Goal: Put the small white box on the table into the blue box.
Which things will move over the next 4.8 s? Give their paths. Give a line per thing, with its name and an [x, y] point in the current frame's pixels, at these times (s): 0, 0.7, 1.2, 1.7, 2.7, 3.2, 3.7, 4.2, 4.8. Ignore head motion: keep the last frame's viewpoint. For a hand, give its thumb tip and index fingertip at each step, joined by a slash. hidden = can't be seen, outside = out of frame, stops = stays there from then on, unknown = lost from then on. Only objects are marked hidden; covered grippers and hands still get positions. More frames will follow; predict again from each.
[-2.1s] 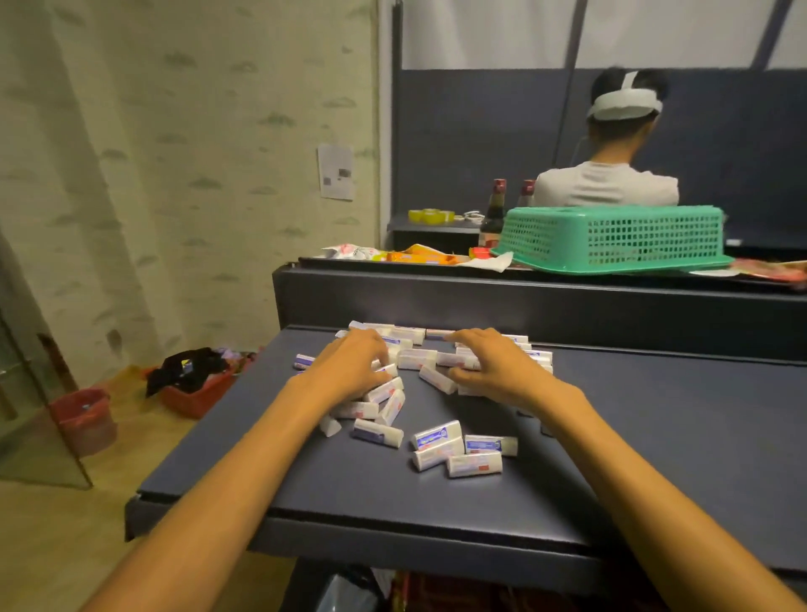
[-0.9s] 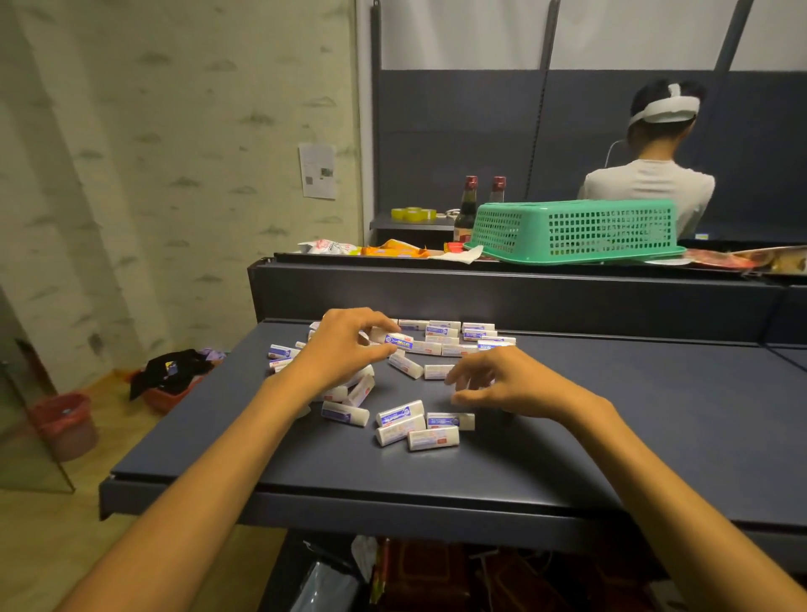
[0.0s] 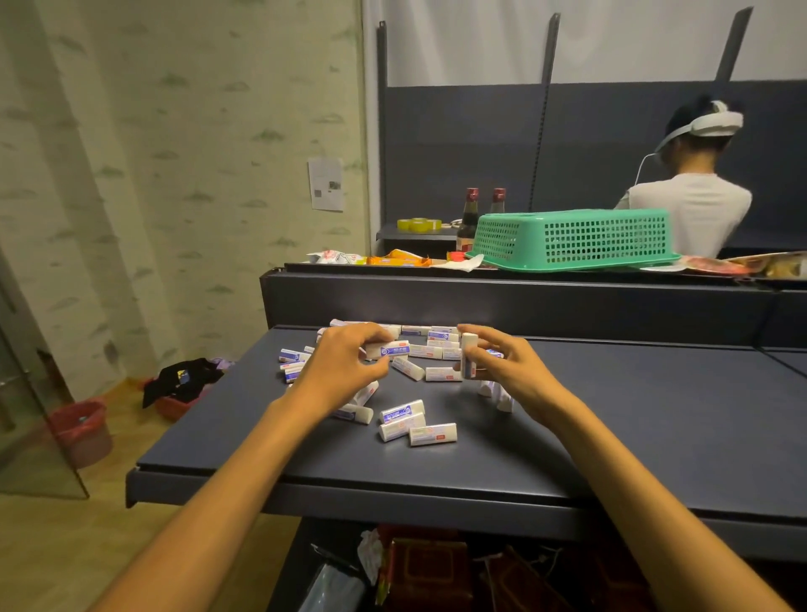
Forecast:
small white box: [392, 350] [497, 345] outside outside outside outside outside outside outside
small white box: [469, 356] [568, 363] outside outside outside outside outside outside outside
left hand: [385, 360]/[395, 337] [489, 358]/[499, 339] outside outside outside outside outside outside outside
right hand: [464, 346]/[456, 327] [562, 381]/[563, 355] outside outside outside outside outside outside outside

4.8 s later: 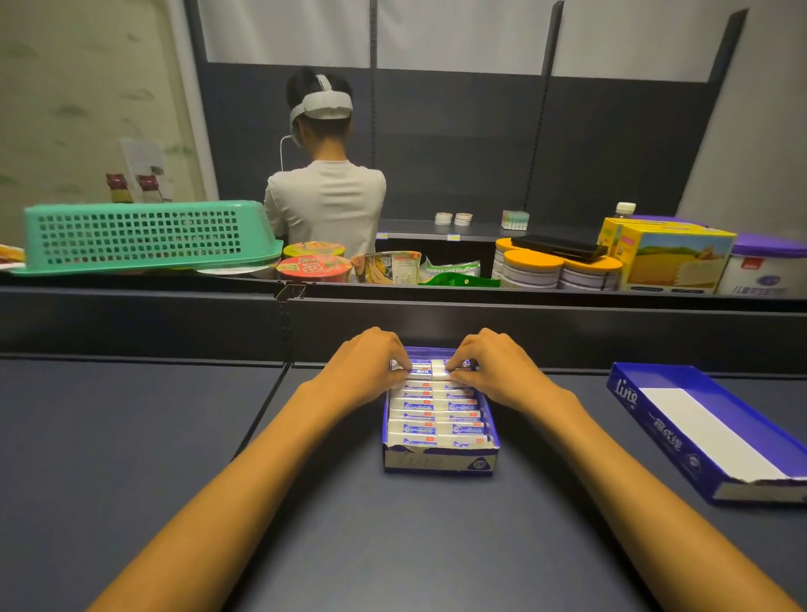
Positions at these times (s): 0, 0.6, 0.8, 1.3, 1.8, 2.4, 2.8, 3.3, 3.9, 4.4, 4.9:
left hand: [412, 368]/[412, 358] [335, 368]/[328, 325] [255, 406]/[240, 356] outside outside outside outside outside outside outside outside
right hand: [448, 372]/[445, 357] [413, 352]/[406, 319] [325, 385]/[317, 341] outside outside outside outside outside outside outside outside

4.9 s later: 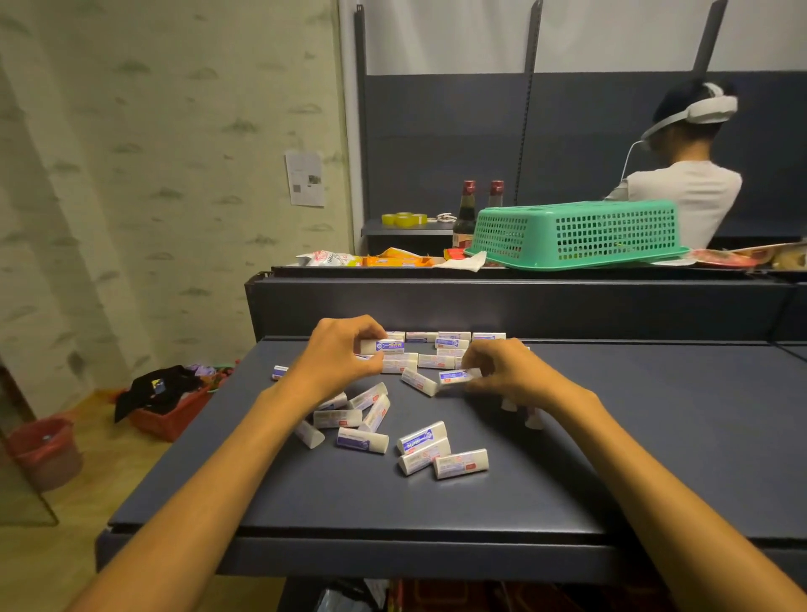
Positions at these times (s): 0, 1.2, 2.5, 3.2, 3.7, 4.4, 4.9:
small white box: [382, 346] [384, 329] outside outside outside outside outside
small white box: [459, 376] [449, 337] outside outside outside outside outside
left hand: [383, 357]/[387, 335] [384, 342]/[388, 325] outside outside outside outside outside
right hand: [461, 383]/[464, 368] [461, 333]/[445, 328] outside outside outside outside outside

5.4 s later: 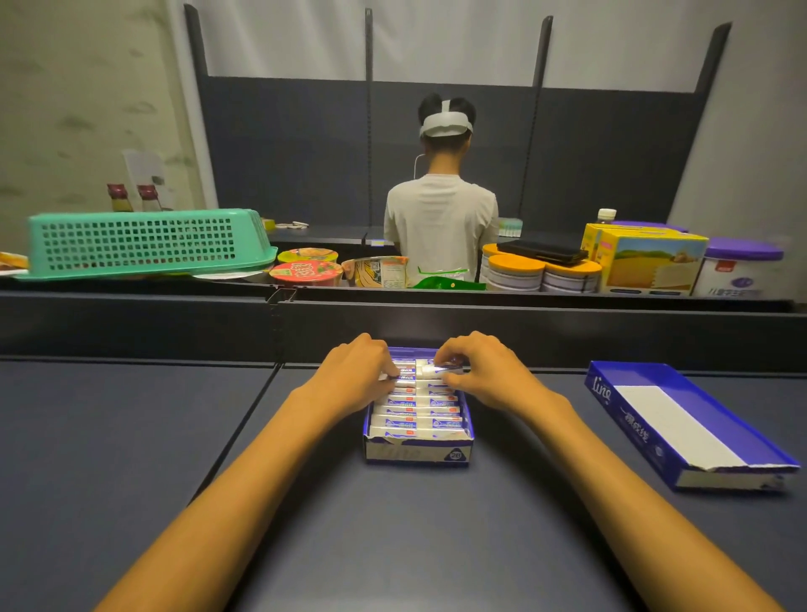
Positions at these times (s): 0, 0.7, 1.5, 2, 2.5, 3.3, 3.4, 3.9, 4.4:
left hand: [401, 378]/[402, 363] [397, 370]/[397, 343] [368, 379]/[364, 347] [207, 430]/[209, 384] outside outside outside outside outside
right hand: [438, 375]/[434, 358] [430, 382]/[424, 365] [425, 370]/[419, 340] [293, 412]/[291, 367] outside outside outside outside outside

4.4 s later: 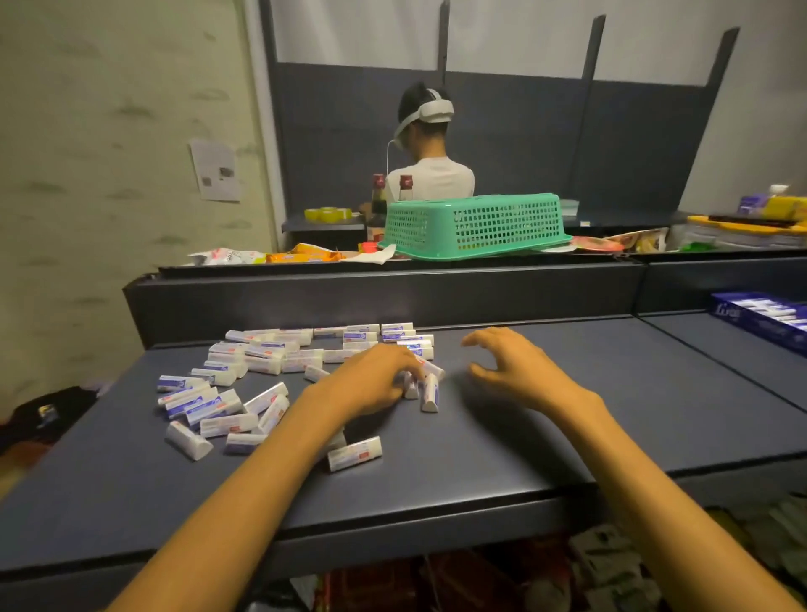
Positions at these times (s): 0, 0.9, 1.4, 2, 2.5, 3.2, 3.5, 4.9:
small white box: [411, 385] [386, 365] [374, 356] [362, 351] [495, 354] outside outside [775, 314]
small white box: [430, 394] [429, 392] [417, 383] [416, 348] [569, 360] outside outside outside
left hand: [406, 388]/[429, 382] [393, 377]/[387, 354] [376, 367]/[372, 346] [363, 359]/[357, 337] [497, 362]/[494, 348] outside outside [777, 320]/[764, 310]
right hand: [469, 363]/[461, 338] [421, 387]/[441, 392] [420, 396]/[416, 381] [414, 361]/[407, 343] [567, 374]/[559, 351] outside outside outside/[801, 288]

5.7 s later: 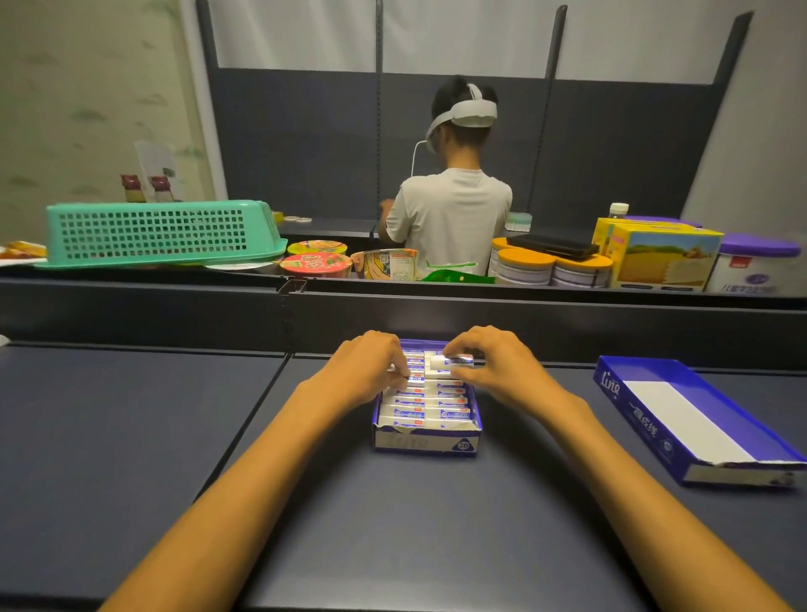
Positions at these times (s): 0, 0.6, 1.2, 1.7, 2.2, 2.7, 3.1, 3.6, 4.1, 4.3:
left hand: [407, 381]/[411, 371] [402, 364]/[401, 341] [370, 362]/[365, 327] [177, 440]/[171, 378] outside outside outside outside outside outside
right hand: [448, 370]/[444, 350] [438, 384]/[433, 365] [434, 367]/[429, 337] [259, 418]/[254, 371] outside outside outside outside outside outside

